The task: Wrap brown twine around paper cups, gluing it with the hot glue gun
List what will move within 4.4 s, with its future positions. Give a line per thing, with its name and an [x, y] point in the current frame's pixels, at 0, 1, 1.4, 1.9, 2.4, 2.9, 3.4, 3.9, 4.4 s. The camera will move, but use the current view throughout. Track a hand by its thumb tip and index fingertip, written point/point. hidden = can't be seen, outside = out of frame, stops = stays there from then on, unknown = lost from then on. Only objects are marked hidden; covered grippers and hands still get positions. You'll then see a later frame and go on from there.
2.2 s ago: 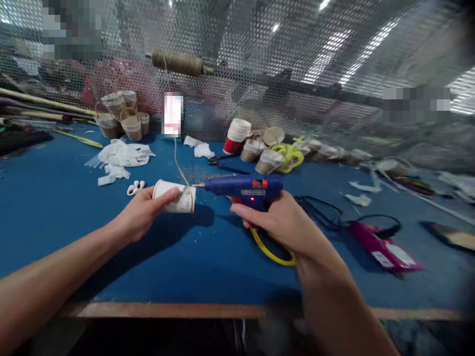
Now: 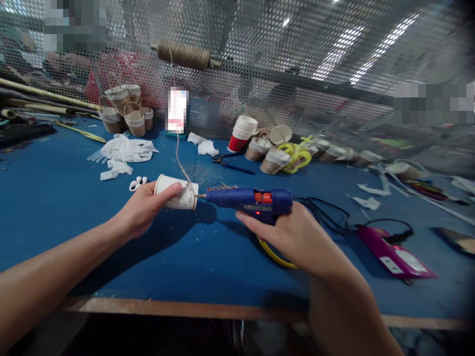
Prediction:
blue hot glue gun: [254, 201] [257, 196] [258, 199] [262, 193] [261, 199] [263, 196] [263, 196] [263, 194] [263, 192]
left hand: [184, 184]/[188, 189] [185, 188]/[190, 190] [185, 188]/[190, 193] [186, 194]/[189, 199] [184, 194]/[188, 199] [186, 196]/[189, 202] [185, 194]/[190, 196] stops
right hand: [238, 215]/[248, 221] [240, 209]/[252, 219] [240, 211]/[259, 222] [243, 206]/[252, 219] [245, 208]/[251, 219] [244, 209]/[266, 224] [246, 208]/[250, 222] unknown

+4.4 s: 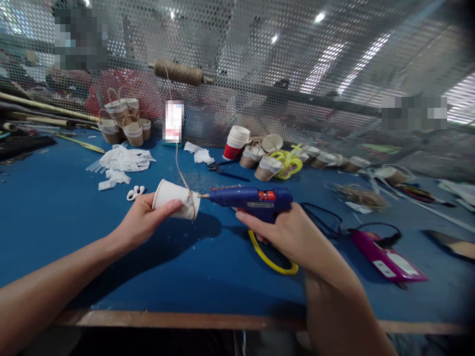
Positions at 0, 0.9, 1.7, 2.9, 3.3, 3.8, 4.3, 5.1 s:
white paper cup: [177, 201] [175, 201] [177, 202] [181, 204] [182, 207] stops
blue hot glue gun: [255, 200] [254, 207] [255, 197] [244, 189] hidden hidden hidden [249, 194]
brown twine strand: [179, 171] [177, 171] [178, 172] [181, 171] [196, 168] [201, 168] stops
left hand: [180, 202]/[187, 203] [180, 196]/[185, 200] [181, 199]/[187, 198] [184, 203]/[190, 201] [186, 205]/[190, 205] [186, 207]/[194, 205] [186, 212]/[192, 210] [186, 219]/[192, 218]
right hand: [237, 215]/[260, 231] [236, 222]/[251, 230] [236, 213]/[255, 229] [229, 185]/[231, 189] [197, 193]/[200, 194] [204, 192]/[208, 196] [204, 193]/[209, 197] [204, 196]/[209, 199]

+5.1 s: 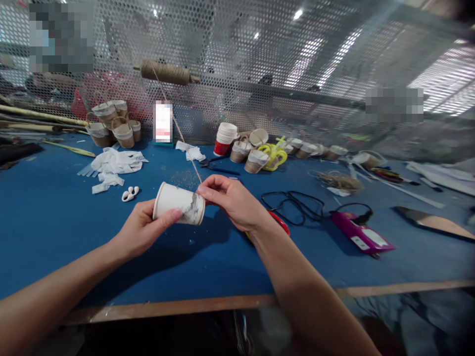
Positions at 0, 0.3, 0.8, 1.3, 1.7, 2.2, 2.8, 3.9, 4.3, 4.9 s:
white paper cup: [180, 204] [180, 204] [177, 206] [177, 209] [177, 208] [177, 209] [177, 211] [178, 208] [181, 209] [186, 227]
brown twine strand: [194, 165] [191, 167] [188, 170] [188, 172] [188, 172] [187, 173] [186, 174] [184, 172] [185, 169] [168, 173]
left hand: [181, 213]/[187, 212] [179, 216]/[186, 215] [180, 207]/[187, 204] [184, 209]/[188, 208] [183, 210]/[187, 209] [184, 209]/[187, 207] [185, 207]/[187, 207] [185, 210]/[188, 207] [188, 211]/[191, 213] [191, 229]/[198, 227]
right hand: [196, 191]/[201, 193] [196, 193]/[199, 194] [193, 198]/[197, 197] [192, 199]/[197, 201] [192, 199]/[197, 200] [192, 199]/[195, 195] [191, 198]/[195, 188] [191, 174]/[190, 176] [162, 114]/[166, 124] [183, 212]/[177, 216]

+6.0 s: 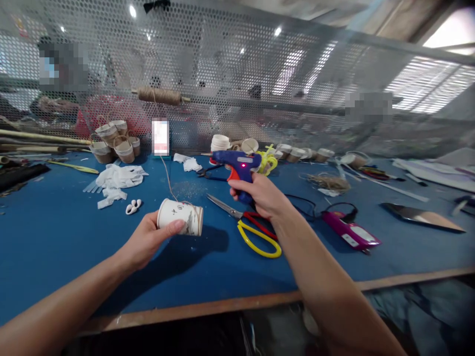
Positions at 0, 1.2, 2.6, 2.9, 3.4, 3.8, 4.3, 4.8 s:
white paper cup: [180, 218] [178, 220] [168, 210] stops
blue hot glue gun: [239, 163] [227, 194] [237, 213] stops
left hand: [184, 220]/[189, 213] [185, 215]/[185, 217] [174, 202]/[174, 206] stops
right hand: [227, 182]/[229, 184] [211, 212]/[207, 216] [220, 226]/[223, 225] [218, 227]/[222, 228] [219, 227]/[227, 230] stops

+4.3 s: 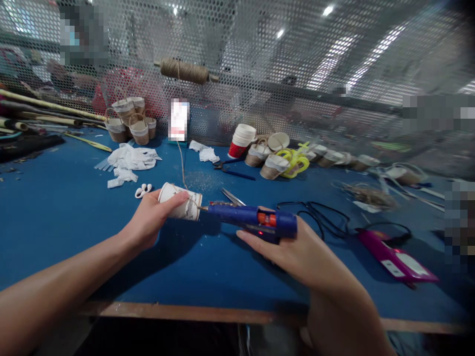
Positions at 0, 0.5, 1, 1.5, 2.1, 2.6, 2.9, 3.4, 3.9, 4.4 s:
blue hot glue gun: [256, 220] [259, 219] [259, 219] [260, 220] [262, 215] [260, 218] [258, 216] [239, 183] [244, 178] [276, 169]
right hand: [238, 232]/[245, 235] [239, 231]/[246, 234] [238, 229]/[243, 230] [239, 233]/[247, 236] [240, 229]/[249, 233] [239, 232]/[260, 244] [240, 232]/[249, 232] [232, 189]/[237, 194] [242, 180]/[249, 189] [273, 166]/[271, 176]

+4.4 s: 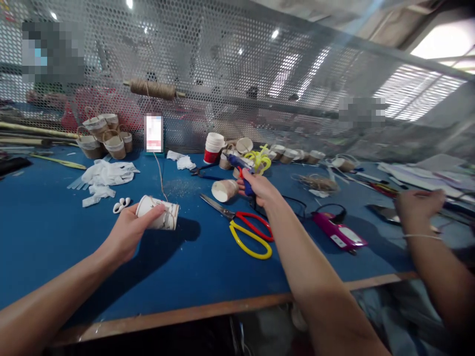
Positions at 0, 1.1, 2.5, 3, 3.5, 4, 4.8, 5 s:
blue hot glue gun: [242, 170] hidden [234, 189] stops
twine-wrapped paper cup: [225, 190] [216, 189] [211, 184] [203, 185] [204, 185] [266, 189] [263, 178] [263, 178]
left hand: [167, 205]/[165, 207] [168, 208]/[167, 209] [170, 210]/[170, 212] [170, 210]/[171, 213] [170, 210]/[171, 213] [169, 211]/[170, 214] [170, 209]/[171, 211] [171, 213]/[175, 218]
right hand: [239, 167]/[239, 176] [218, 184]/[225, 177] [225, 174]/[203, 204] [208, 187]/[197, 192] [209, 185]/[194, 197] [237, 169]/[228, 177] [175, 213]/[176, 208] [172, 215]/[176, 211]

